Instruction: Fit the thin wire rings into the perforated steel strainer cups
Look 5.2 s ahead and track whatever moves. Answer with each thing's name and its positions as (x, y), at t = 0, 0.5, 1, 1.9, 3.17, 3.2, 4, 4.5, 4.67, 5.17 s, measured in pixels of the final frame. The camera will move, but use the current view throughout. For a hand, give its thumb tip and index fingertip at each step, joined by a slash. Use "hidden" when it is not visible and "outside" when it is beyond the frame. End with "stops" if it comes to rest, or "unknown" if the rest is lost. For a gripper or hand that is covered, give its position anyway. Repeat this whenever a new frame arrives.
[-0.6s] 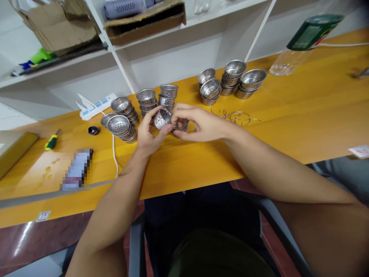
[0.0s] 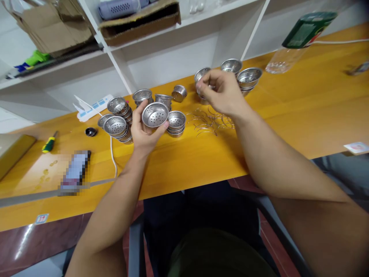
perforated steel strainer cup: (155, 115) (175, 115) (174, 115) hidden hidden hidden hidden hidden hidden hidden
perforated steel strainer cup: (207, 87) (207, 87) (204, 89) (161, 113) (174, 111) (176, 109) (176, 109) (176, 109) (176, 109) hidden
perforated steel strainer cup: hidden hidden hidden (206, 92) (206, 92) (207, 92) (160, 113) (175, 119) (162, 109) (172, 102)
left hand: (167, 130)/(147, 101) (181, 124)/(167, 106) (181, 127)/(164, 105) (168, 130)/(158, 102) (175, 126)/(162, 103) (175, 127)/(160, 102) (168, 133)/(157, 102) (177, 143)/(161, 108) (166, 134)/(144, 101) (174, 118)/(159, 97)
right hand: (186, 84)/(195, 92) (197, 113)/(200, 113) (203, 97)/(198, 90) (181, 125)/(176, 124) (202, 100)/(199, 96) (202, 102)/(199, 99) (174, 128)/(166, 127) (178, 93)/(172, 97) (211, 59)/(203, 67) (202, 97)/(202, 99)

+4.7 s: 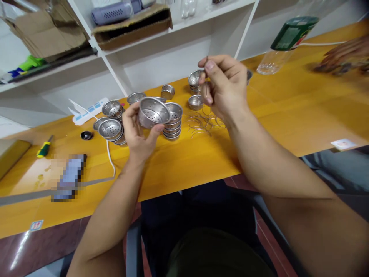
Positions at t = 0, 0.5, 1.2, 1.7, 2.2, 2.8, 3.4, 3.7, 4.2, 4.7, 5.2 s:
perforated steel strainer cup: (153, 112) (165, 105) (171, 105) (171, 105) (171, 105) (171, 105) hidden hidden hidden hidden hidden
perforated steel strainer cup: (196, 102) (196, 102) (196, 91) (144, 120) (152, 119) (144, 100) (168, 100) (143, 107) (131, 104) (131, 96) (131, 91)
stack of steel strainer cups: (172, 125) (172, 125) (172, 125) (172, 125) (172, 125) (172, 125) (171, 121) (149, 122) (138, 119) (138, 112) (137, 107)
left hand: (160, 137)/(138, 105) (168, 120)/(154, 100) (168, 126)/(148, 99) (156, 138)/(149, 106) (156, 134)/(154, 108) (157, 115)/(132, 89) (176, 113)/(161, 89) (156, 119)/(137, 97) (144, 115)/(124, 101) (142, 107)/(123, 92) (146, 114)/(122, 95)
right hand: (200, 63)/(194, 70) (196, 99)/(197, 101) (191, 98)/(193, 102) (170, 138)/(159, 137) (168, 127)/(163, 126) (197, 111)/(199, 112) (182, 135)/(170, 117) (158, 135)/(162, 122) (148, 138)/(153, 133) (149, 130)/(151, 126) (153, 126)/(151, 124)

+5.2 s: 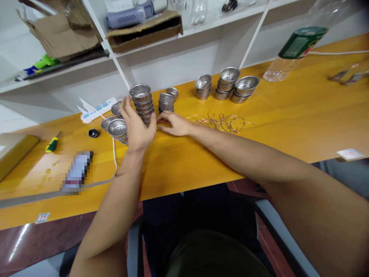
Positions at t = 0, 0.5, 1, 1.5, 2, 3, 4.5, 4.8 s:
perforated steel strainer cup: (203, 82) (203, 82) (203, 82) (206, 84) (211, 73) (173, 124) (182, 117) (200, 99)
perforated steel strainer cup: hidden hidden hidden hidden (201, 83) (161, 129) (166, 131) (165, 126)
left hand: (153, 115)/(131, 96) (140, 119)/(126, 108) (182, 136)/(176, 142) (184, 135)/(175, 142) (182, 134)/(174, 137) (170, 130)/(167, 121) (177, 135)/(169, 121) (175, 132)/(166, 117)
right hand: (158, 126)/(157, 124) (189, 89)/(186, 88) (191, 97)/(188, 90) (201, 96)/(200, 94) (201, 79)/(201, 85) (180, 135)/(178, 135) (179, 126)/(176, 106) (196, 108)/(200, 90)

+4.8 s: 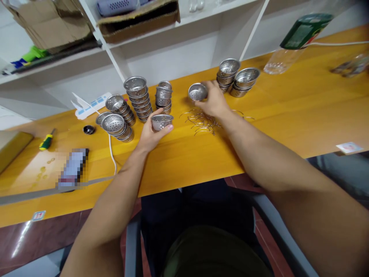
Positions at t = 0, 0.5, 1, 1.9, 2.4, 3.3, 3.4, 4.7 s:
perforated steel strainer cup: (197, 92) (188, 101) (185, 101) stops
perforated steel strainer cup: (162, 122) (167, 118) (163, 120) (164, 119) (164, 118) (162, 119) (162, 119) (177, 114)
perforated steel strainer cup: (198, 90) (198, 90) (199, 94) (153, 112) (152, 115) (145, 113) (149, 111) (162, 119)
left hand: (173, 128)/(163, 112) (174, 128)/(163, 114) (174, 131)/(161, 113) (145, 116)/(166, 110) (145, 118)/(162, 116) (131, 111)/(152, 112) (138, 110)/(154, 111) (159, 116)/(164, 115)
right hand: (194, 103)/(198, 84) (184, 109)/(188, 94) (197, 102)/(198, 99) (168, 131)/(171, 128) (165, 126)/(172, 126) (183, 95)/(185, 105) (183, 107)/(192, 110) (178, 118)/(178, 109)

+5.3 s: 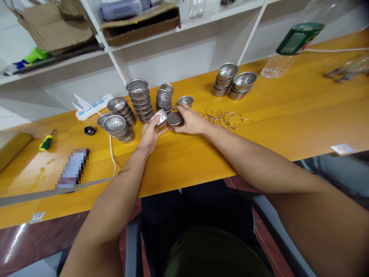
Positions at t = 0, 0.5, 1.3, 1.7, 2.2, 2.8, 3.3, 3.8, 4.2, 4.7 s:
perforated steel strainer cup: (175, 119) (191, 93) (185, 98) (185, 98) (185, 98) (185, 98) (185, 98) hidden hidden hidden
perforated steel strainer cup: (160, 118) (165, 121) (162, 123) (169, 124) (167, 122) (182, 99) (186, 91) stops
perforated steel strainer cup: (228, 71) (228, 71) (228, 71) (228, 71) (228, 71) (228, 71) (228, 71) (231, 71) (215, 54) (162, 118)
perforated steel strainer cup: hidden hidden hidden hidden hidden hidden hidden hidden (202, 68) (152, 124)
left hand: (158, 113)/(161, 115) (176, 131)/(161, 114) (175, 131)/(166, 116) (173, 135)/(172, 124) (168, 123)/(164, 119) (171, 127)/(165, 116) (175, 131)/(169, 122) (175, 133)/(171, 124) (175, 130)/(169, 119) (165, 124)/(160, 114)
right hand: (172, 128)/(170, 114) (184, 100)/(190, 84) (176, 129)/(169, 132) (175, 130)/(178, 128) (180, 100)/(185, 111) (179, 109)/(179, 92) (175, 102)/(184, 90) (211, 80)/(219, 84) (201, 77)/(208, 75) (168, 131)/(172, 124)

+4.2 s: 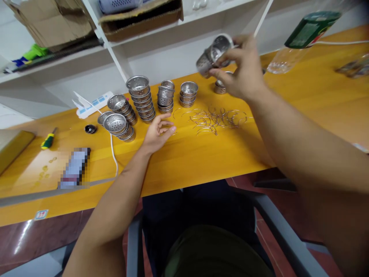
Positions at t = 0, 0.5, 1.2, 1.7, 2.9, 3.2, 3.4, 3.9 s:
perforated steel strainer cup: (220, 48) (163, 117) (169, 118) (171, 100) (189, 83) stops
perforated steel strainer cup: (205, 64) (154, 123) (155, 123) (158, 122) (165, 121) (164, 126) stops
left hand: (177, 128)/(171, 117) (167, 123)/(161, 112) (168, 126)/(161, 111) (164, 118)/(162, 113) (164, 117)/(162, 114) (161, 116)/(165, 120) (163, 116)/(167, 120) (153, 111)/(164, 121)
right hand: (204, 73)/(212, 71) (170, 130)/(174, 122) (179, 108)/(193, 113) (177, 114)/(177, 113) (178, 109)/(170, 103) (166, 135)/(171, 137) (166, 132)/(177, 130) (179, 100)/(187, 112)

